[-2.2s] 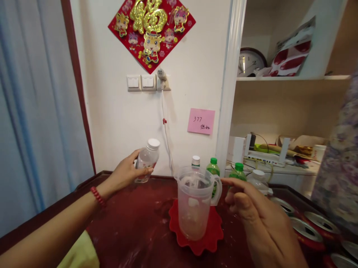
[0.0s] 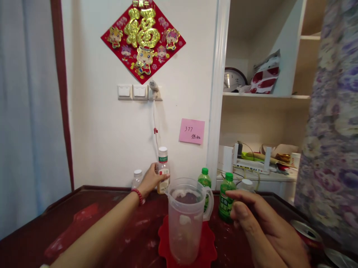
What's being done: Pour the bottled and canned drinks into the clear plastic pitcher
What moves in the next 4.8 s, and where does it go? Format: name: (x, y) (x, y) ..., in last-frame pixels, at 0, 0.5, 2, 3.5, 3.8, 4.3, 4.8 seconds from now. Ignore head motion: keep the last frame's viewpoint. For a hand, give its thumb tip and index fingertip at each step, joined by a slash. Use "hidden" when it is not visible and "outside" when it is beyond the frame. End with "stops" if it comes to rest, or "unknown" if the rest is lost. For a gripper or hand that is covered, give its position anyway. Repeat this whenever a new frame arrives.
clear bottle with green neck band: hidden (147, 250) (157, 174) (167, 178) (164, 183) (167, 210) (166, 215)
white cap of the green-banded bottle: hidden (167, 213) (297, 213) (276, 212) (241, 207) (233, 223) (230, 231)
right hand: (234, 204)/(225, 196) (198, 219)/(191, 211) (249, 203)/(251, 182) (233, 205)/(227, 183) (218, 205)/(212, 184) (210, 217)/(202, 199) (204, 220)/(202, 216)

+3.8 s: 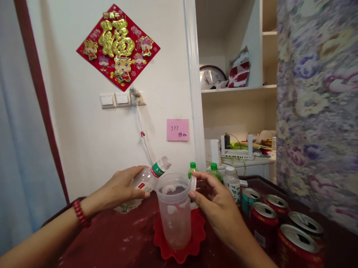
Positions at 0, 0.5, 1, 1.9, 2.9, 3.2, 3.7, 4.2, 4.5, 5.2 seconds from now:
clear bottle with green neck band: (147, 180) (151, 203) (149, 207) (101, 181) (114, 200) stops
green tea bottle: (192, 176) (192, 176) (192, 176) (192, 176) (192, 176) (192, 176) (193, 176) (191, 150) (156, 175) (152, 239)
white cap of the green-banded bottle: (193, 185) (181, 196) (180, 202) (95, 159) hidden hidden hidden hidden (114, 177) (114, 177)
green bottle cap: (193, 165) (193, 165) (193, 165) (193, 165) (193, 165) (193, 165) (194, 166) (202, 134) (186, 133) (176, 215)
left hand: (150, 190)/(152, 173) (149, 219)/(159, 186) (143, 218)/(160, 185) (112, 182)/(104, 177) unknown
right hand: (191, 191)/(190, 175) (185, 202)/(176, 188) (177, 203)/(179, 202) (201, 190)/(188, 192) (223, 169)/(213, 171) (200, 166)/(202, 164) (188, 170)/(192, 167) (190, 148)/(197, 138) (164, 166)/(176, 146) (166, 210)/(173, 220)

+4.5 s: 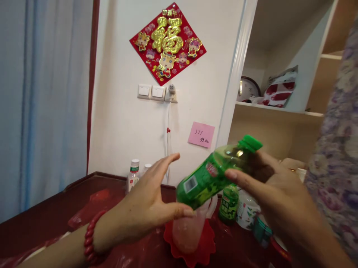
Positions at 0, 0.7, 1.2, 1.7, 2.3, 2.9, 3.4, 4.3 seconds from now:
green tea bottle: (213, 177) (175, 232) (176, 227) (172, 224) (176, 173) (189, 167) (193, 167) (187, 169)
green bottle cap: (251, 144) (208, 218) (210, 214) (213, 209) (255, 191) (270, 191) (271, 191) (251, 189)
left hand: (190, 209)/(178, 156) (168, 260)/(177, 216) (169, 259)/(176, 211) (164, 248)/(172, 209) (158, 169)/(172, 163) (175, 163)/(190, 167) (181, 167)/(195, 172) (175, 175)/(180, 160)
right hand: (223, 171)/(227, 154) (199, 210)/(200, 222) (209, 222)/(201, 215) (208, 214)/(201, 202) (244, 194)/(242, 182) (254, 193)/(252, 179) (256, 193)/(252, 178) (240, 192)/(234, 180)

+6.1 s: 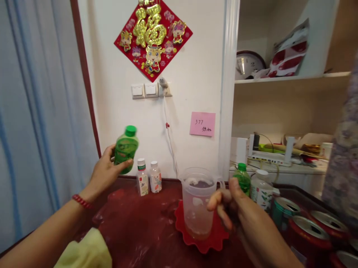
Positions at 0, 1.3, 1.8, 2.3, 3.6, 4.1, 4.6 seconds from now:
green tea bottle: (242, 182) (242, 182) (241, 184) (253, 215) hidden (163, 162) (168, 154)
green bottle cap: (242, 166) (242, 166) (242, 164) (250, 160) (228, 214) (263, 190) (276, 187)
right hand: (230, 176)/(206, 209) (253, 155)/(256, 160) (232, 167)/(237, 163) (245, 190)/(248, 149) (236, 222)/(220, 215) (261, 193)/(258, 183) (275, 191)/(271, 182)

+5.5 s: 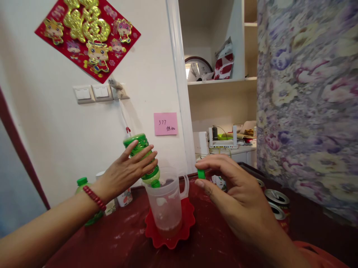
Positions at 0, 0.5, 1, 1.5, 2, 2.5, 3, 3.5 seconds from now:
green tea bottle: (143, 161) (141, 164) (139, 170) (149, 186) (146, 193) (146, 191) (147, 188) (143, 184)
green bottle cap: (201, 174) (200, 172) (190, 174) (180, 183) (178, 188) (180, 189) (182, 183) (188, 189)
left hand: (135, 165)/(158, 163) (134, 165)/(153, 159) (136, 179)/(138, 163) (133, 197)/(149, 177) (128, 206)/(148, 183) (128, 200)/(152, 177) (134, 196)/(151, 173) (130, 190)/(150, 168)
right hand: (202, 177)/(197, 171) (198, 176)/(194, 168) (187, 179)/(189, 171) (182, 188)/(179, 179) (180, 193)/(175, 188) (180, 188)/(177, 187) (179, 187)/(178, 182) (191, 172)/(191, 205)

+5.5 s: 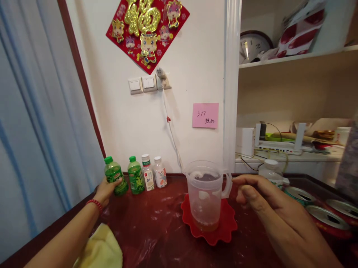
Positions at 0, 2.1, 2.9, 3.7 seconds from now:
green tea bottle: (116, 177) (126, 178) stops
wide clear bottle with leafy white label: hidden (266, 210) (210, 239) (179, 215)
green bottle cap: (109, 160) (121, 159) stops
white cap of the wide bottle: (271, 164) (272, 160) (241, 226) (252, 201)
left hand: (125, 177)/(119, 175) (217, 235)/(201, 179) outside/(210, 214) (183, 239)/(180, 193)
right hand: (241, 187)/(231, 183) (263, 194)/(255, 175) (224, 227)/(234, 228) (248, 211)/(230, 190)

